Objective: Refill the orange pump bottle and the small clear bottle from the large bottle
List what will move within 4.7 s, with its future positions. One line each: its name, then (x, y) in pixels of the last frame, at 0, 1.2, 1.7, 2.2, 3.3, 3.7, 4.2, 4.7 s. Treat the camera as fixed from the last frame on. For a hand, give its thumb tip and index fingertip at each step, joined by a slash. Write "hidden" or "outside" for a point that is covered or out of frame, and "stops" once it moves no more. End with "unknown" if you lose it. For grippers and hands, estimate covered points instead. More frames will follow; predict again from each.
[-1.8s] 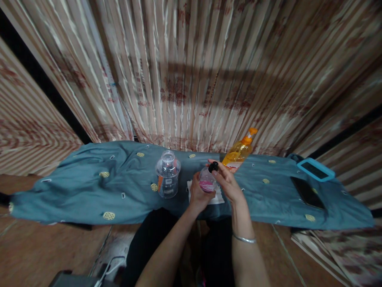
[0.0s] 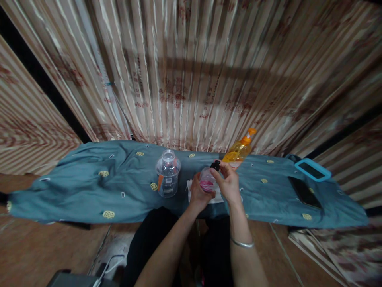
small black cap: (215, 165) (250, 198) stops
large clear bottle with silver and orange label: (168, 175) (168, 175) (168, 175) (168, 175) (226, 221) (258, 225) (245, 219) (241, 215)
right hand: (212, 169)/(214, 164) (248, 198)/(255, 194) (218, 213)/(224, 202) (210, 217)/(210, 208) (240, 240)/(218, 233) (271, 249)/(244, 230) (259, 238)/(245, 227) (257, 234)/(246, 224)

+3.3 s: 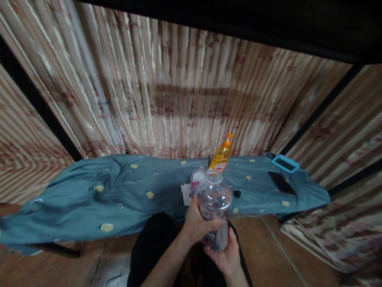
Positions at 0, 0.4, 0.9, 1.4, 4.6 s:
large clear bottle with silver and orange label: (214, 210) (239, 209) (230, 207) (228, 205) hidden
right hand: (229, 227)/(212, 226) (253, 229)/(233, 220) (244, 223)/(234, 219) (243, 221)/(235, 216) unknown

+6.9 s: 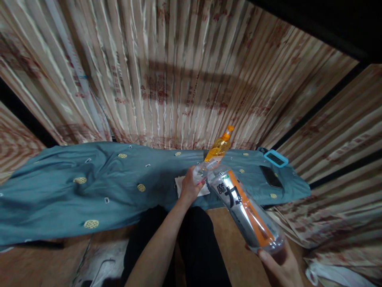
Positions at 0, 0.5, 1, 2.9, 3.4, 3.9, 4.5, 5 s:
large clear bottle with silver and orange label: (242, 207) (244, 209) (245, 209) (248, 209) stops
right hand: (258, 242)/(263, 222) (260, 242)/(268, 222) (261, 241)/(270, 223) (263, 243)/(276, 224) unknown

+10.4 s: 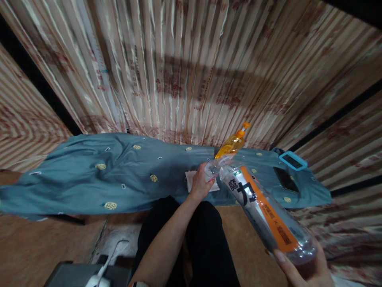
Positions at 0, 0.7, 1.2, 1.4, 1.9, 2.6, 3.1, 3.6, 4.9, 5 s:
right hand: (272, 244)/(294, 229) (271, 242)/(293, 227) (270, 242)/(295, 228) (270, 241)/(296, 226) (268, 245)/(296, 227) (267, 245)/(296, 227) (265, 244)/(296, 226) (269, 241)/(297, 226) (264, 244)/(294, 225) (264, 244)/(295, 226)

